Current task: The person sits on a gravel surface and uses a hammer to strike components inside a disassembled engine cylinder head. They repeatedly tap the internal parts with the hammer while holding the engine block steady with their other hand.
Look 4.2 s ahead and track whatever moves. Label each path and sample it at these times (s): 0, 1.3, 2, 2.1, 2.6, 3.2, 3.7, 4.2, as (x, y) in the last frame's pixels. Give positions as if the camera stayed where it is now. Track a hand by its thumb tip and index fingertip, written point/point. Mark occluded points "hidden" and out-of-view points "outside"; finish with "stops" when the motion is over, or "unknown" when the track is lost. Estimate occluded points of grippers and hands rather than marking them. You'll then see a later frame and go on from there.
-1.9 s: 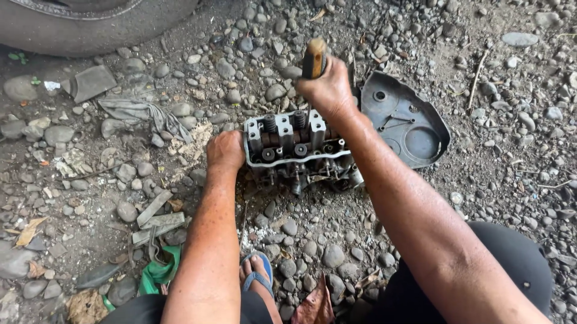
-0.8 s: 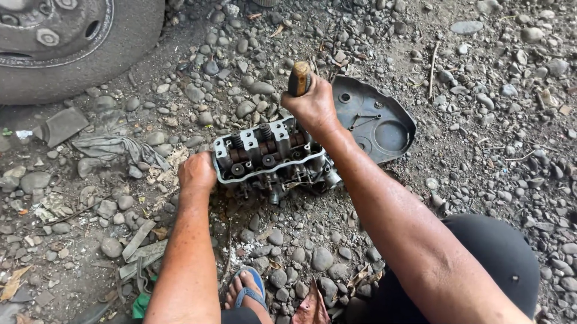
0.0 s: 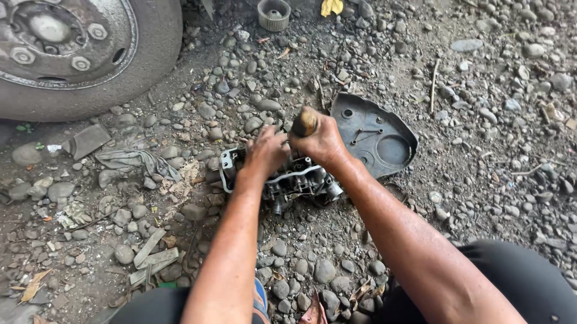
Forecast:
screwdriver with black and orange handle: (302, 131) (321, 147) (322, 154) (320, 155) (314, 153) (316, 154) (310, 154) (310, 160)
left hand: (288, 148)/(290, 140) (287, 152)/(298, 146) (288, 152)/(299, 147) (288, 152)/(299, 147) (287, 150)/(298, 144) (256, 130)/(249, 124) (231, 148)/(238, 151) (229, 146)/(234, 147)
right hand: (287, 139)/(294, 133) (325, 164)/(327, 164) (331, 171)/(328, 166) (330, 171)/(325, 165) (321, 170)/(323, 171) (328, 169)/(316, 160) (327, 165)/(318, 160) (324, 174)/(322, 169)

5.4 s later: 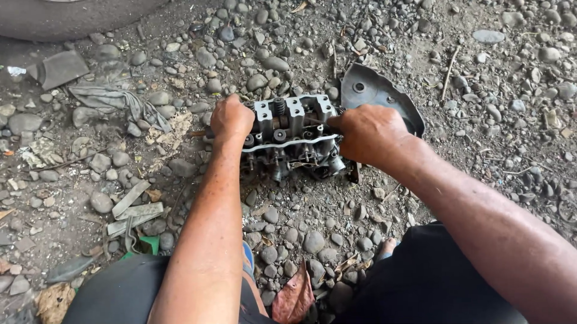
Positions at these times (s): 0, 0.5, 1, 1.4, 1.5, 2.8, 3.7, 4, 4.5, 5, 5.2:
right hand: (349, 142)/(338, 140) (345, 149)/(347, 148) (342, 146)/(344, 147) (342, 150)/(344, 149) (346, 153)/(345, 149) (351, 149)/(335, 132) (347, 150)/(346, 145) (347, 150)/(340, 145) (345, 152)/(344, 150) (346, 149)/(337, 143) (345, 151)/(337, 143)

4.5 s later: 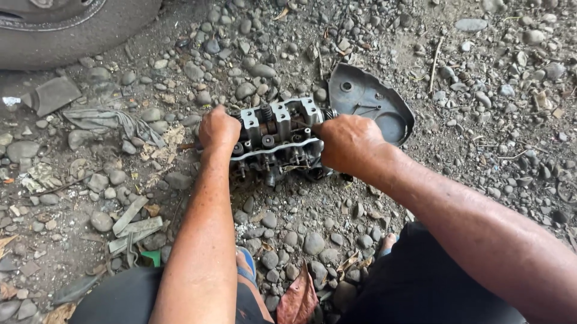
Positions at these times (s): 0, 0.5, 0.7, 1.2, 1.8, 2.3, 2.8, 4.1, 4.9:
screwdriver with black and orange handle: (318, 131) (318, 131) (319, 133) (311, 125) (294, 141) (266, 152) (260, 148) (265, 144) (265, 156)
left hand: (223, 119)/(230, 118) (222, 118)/(231, 117) (222, 119)/(230, 118) (226, 120)/(228, 120) (225, 113)/(227, 120) (223, 117)/(225, 124) (223, 114)/(228, 123) (227, 117)/(225, 114) (238, 128)/(243, 129)
right hand: (331, 151)/(331, 149) (332, 149)/(324, 143) (331, 151)/(324, 143) (325, 145)/(309, 128) (315, 160)/(298, 141) (290, 173)/(267, 154) (282, 165)/(263, 153) (282, 161)/(274, 153) (279, 183)/(267, 156)

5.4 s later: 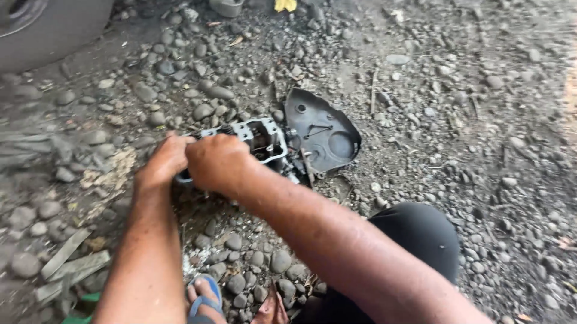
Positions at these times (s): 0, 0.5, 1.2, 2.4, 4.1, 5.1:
screwdriver with black and orange handle: (217, 160) (206, 144) (202, 117) (252, 101) (261, 105) (253, 209)
left hand: (188, 134)/(199, 144) (210, 157)/(205, 143) (201, 151)/(203, 147) (165, 186)/(158, 178) (159, 168)/(165, 164) (224, 143)/(233, 141)
right hand: (195, 156)/(200, 164) (197, 151)/(207, 151) (201, 139)/(198, 122) (235, 111)/(237, 109) (230, 111)/(236, 102) (238, 199)/(241, 183)

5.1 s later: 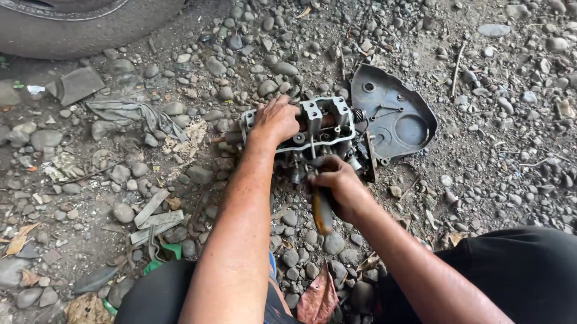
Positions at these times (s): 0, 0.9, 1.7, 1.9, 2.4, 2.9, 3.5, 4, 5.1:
screwdriver with black and orange handle: (319, 191) (340, 155) (333, 161) (334, 161) (334, 162) (333, 162) (331, 163) (333, 157) (329, 147)
left hand: (292, 122)/(300, 120) (291, 109)/(286, 110) (298, 124)/(300, 123) (296, 120)/(299, 119) (297, 120)/(292, 120) (297, 121)/(295, 123) (300, 118)/(294, 119) (296, 120)/(293, 118) (295, 120)/(297, 122)
right hand: (307, 180)/(308, 164) (350, 189)/(335, 156) (339, 188)/(330, 158) (339, 187)/(331, 160) (334, 186)/(330, 161) (331, 186)/(329, 161) (331, 185)/(328, 160) (328, 178)/(325, 155) (323, 171)/(325, 160)

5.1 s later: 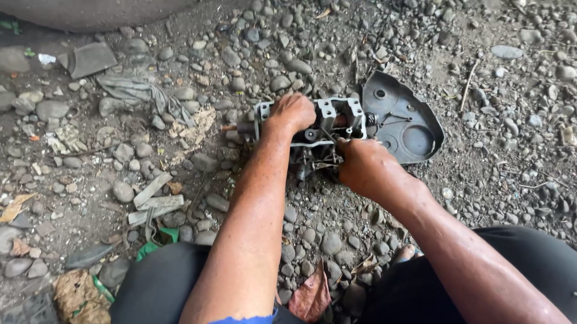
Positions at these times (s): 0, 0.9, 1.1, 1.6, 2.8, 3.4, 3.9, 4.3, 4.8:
right hand: (333, 167)/(335, 157) (355, 163)/(340, 153) (355, 165)/(340, 154) (353, 163)/(341, 158) (345, 167)/(335, 154) (349, 159)/(339, 156) (352, 165)/(342, 161) (349, 162)/(343, 160) (336, 119)/(340, 118)

